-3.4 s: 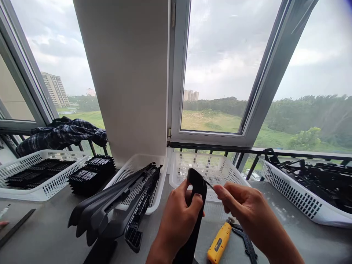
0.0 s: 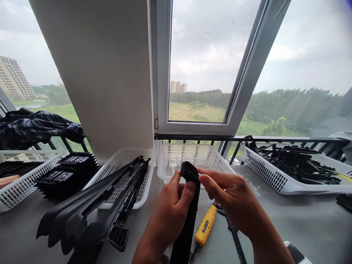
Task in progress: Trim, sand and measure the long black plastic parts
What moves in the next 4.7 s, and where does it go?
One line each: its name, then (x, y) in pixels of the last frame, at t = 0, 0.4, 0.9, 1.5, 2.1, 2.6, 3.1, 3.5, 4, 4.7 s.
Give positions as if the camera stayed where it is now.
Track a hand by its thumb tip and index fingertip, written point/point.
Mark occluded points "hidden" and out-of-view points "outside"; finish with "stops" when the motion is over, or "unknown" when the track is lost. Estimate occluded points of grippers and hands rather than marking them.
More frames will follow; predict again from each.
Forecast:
long black plastic part: (186, 226) (187, 226) (188, 227) (186, 229) (190, 235) (192, 228) (186, 226) (183, 224) (184, 225) (183, 240)
yellow and black utility knife: (205, 183) (207, 191) (217, 192) (216, 194) (222, 200) (214, 196) (210, 187) (206, 193) (202, 194) (207, 183)
left hand: (196, 178)/(195, 183) (195, 179)/(195, 183) (197, 180)/(196, 185) (198, 184)/(193, 183) (206, 193)/(201, 196) (200, 192)/(205, 185) (197, 188)/(195, 184) (193, 183)/(189, 186) (195, 183)/(191, 186) (198, 184)/(195, 184)
right hand: (198, 175)/(191, 178) (200, 174)/(195, 188) (205, 165)/(211, 194) (194, 186)/(192, 174) (202, 192)/(198, 182) (208, 190)/(198, 186) (207, 182)/(209, 198) (199, 194)/(214, 203) (197, 191)/(211, 205) (207, 179)/(208, 198)

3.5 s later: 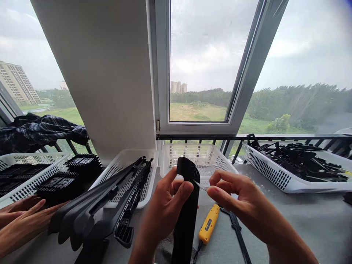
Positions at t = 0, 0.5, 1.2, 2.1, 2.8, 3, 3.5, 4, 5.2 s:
long black plastic part: (185, 220) (187, 221) (186, 236) (180, 252) (173, 249) (175, 249) (176, 249) (175, 247) (187, 241)
yellow and black utility knife: (208, 191) (204, 191) (208, 181) (199, 180) (197, 181) (198, 174) (194, 178) (186, 189) (205, 191)
left hand: (195, 181)/(191, 184) (197, 180)/(193, 185) (200, 182)/(197, 182) (192, 180)/(192, 182) (183, 174)/(179, 187) (188, 177)/(187, 184) (185, 174)/(187, 179) (177, 168)/(175, 183) (193, 177)/(197, 181)
right hand: (200, 191)/(216, 200) (198, 188)/(212, 202) (208, 177)/(210, 196) (198, 178)/(210, 198) (195, 180)/(213, 198) (198, 174)/(213, 194) (191, 177)/(213, 196) (183, 189)/(208, 205) (197, 166)/(204, 196)

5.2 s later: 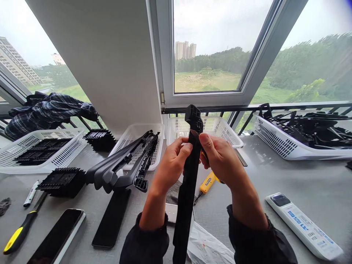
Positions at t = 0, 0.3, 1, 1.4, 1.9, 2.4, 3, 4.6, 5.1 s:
long black plastic part: (188, 187) (188, 184) (193, 178) (191, 180) (188, 181) (176, 179) (173, 178) (186, 177) (186, 176)
yellow and black utility knife: (205, 153) (205, 155) (206, 157) (207, 157) (219, 155) (212, 147) (187, 162) (203, 154) (202, 156)
left hand: (195, 142)/(198, 146) (194, 141)/(196, 145) (190, 141)/(195, 144) (187, 139)/(194, 142) (201, 148)/(209, 142) (190, 143)/(205, 145) (178, 132)/(195, 136) (194, 143)/(196, 132) (188, 138)/(204, 133)
right hand: (198, 132)/(204, 158) (199, 132)/(204, 160) (202, 131)/(205, 159) (201, 133)/(205, 159) (211, 135)/(218, 155) (206, 143)/(213, 159) (182, 161)/(204, 173) (198, 137)/(208, 168) (197, 143)/(208, 172)

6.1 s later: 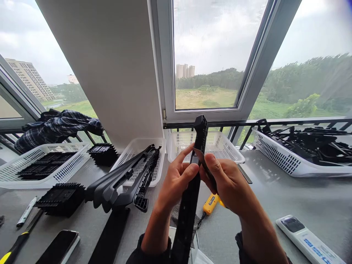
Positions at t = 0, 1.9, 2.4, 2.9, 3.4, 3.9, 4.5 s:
long black plastic part: (190, 194) (178, 192) (174, 188) (172, 188) (172, 184) (171, 177) (175, 180)
yellow and black utility knife: (209, 175) (183, 182) (179, 180) (181, 178) (182, 179) (184, 176) (179, 174)
left hand: (199, 163)/(195, 145) (171, 154)/(171, 139) (164, 153)/(172, 152) (159, 152)/(172, 160) (163, 154)/(175, 168) (156, 151)/(158, 145) (161, 150)/(162, 139)
right hand: (205, 152)/(210, 187) (180, 178)/(200, 200) (177, 176)/(195, 195) (178, 174)/(198, 198) (179, 175)/(192, 198) (179, 164)/(192, 188) (177, 171)/(196, 190)

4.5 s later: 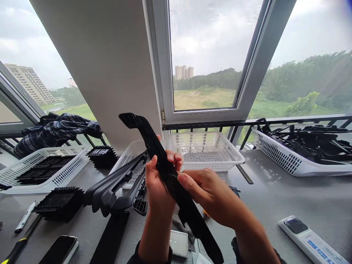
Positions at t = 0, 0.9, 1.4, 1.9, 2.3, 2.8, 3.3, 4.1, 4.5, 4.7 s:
long black plastic part: (173, 183) (174, 190) (171, 188) (169, 191) (168, 194) (168, 191) (168, 190) (167, 190) (171, 173) (173, 173)
yellow and black utility knife: (178, 177) (181, 188) (169, 212) (171, 194) (168, 205) (174, 214) (171, 213) (174, 224) (175, 183) (176, 185)
left hand: (159, 153)/(160, 141) (170, 154)/(177, 142) (172, 154)/(180, 141) (168, 153)/(175, 142) (164, 153)/(173, 145) (163, 153)/(170, 142) (160, 152)/(167, 142) (160, 152)/(168, 143) (164, 152)/(171, 141) (174, 155)/(173, 142)
right hand: (175, 174)/(195, 192) (176, 186)/(203, 201) (164, 208)/(190, 229) (167, 196)/(193, 210) (165, 205)/(193, 213) (167, 212)/(198, 219) (164, 213)/(192, 218) (168, 223)/(193, 222) (172, 183)/(192, 197) (173, 185)/(193, 196)

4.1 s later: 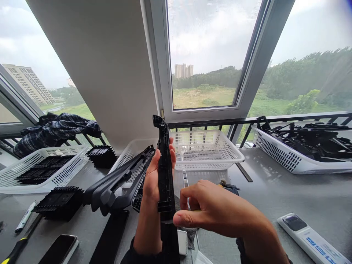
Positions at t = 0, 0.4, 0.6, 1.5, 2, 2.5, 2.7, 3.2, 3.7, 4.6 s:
long black plastic part: (166, 189) (170, 172) (172, 172) (167, 171) (173, 171) (179, 167) (178, 169) (176, 167) (183, 162) (192, 162)
yellow and black utility knife: (172, 222) (174, 182) (175, 183) (183, 195) (183, 183) (181, 171) (186, 172) (182, 174) (189, 169) (217, 174)
left hand: (159, 151)/(167, 142) (162, 150)/(170, 140) (172, 154)/(172, 141) (166, 155)/(162, 140) (172, 153)/(169, 138) (178, 154)/(175, 139) (173, 152)/(173, 139) (173, 153)/(174, 138) (180, 155)/(184, 139) (191, 163)/(194, 147)
right hand: (166, 222)/(191, 220) (170, 182)/(191, 196) (171, 184)/(192, 195) (174, 192)/(193, 204) (178, 177)/(194, 192) (178, 169)/(193, 185) (181, 165)/(196, 184) (178, 173)/(194, 188) (185, 167)/(200, 182) (204, 156)/(212, 175)

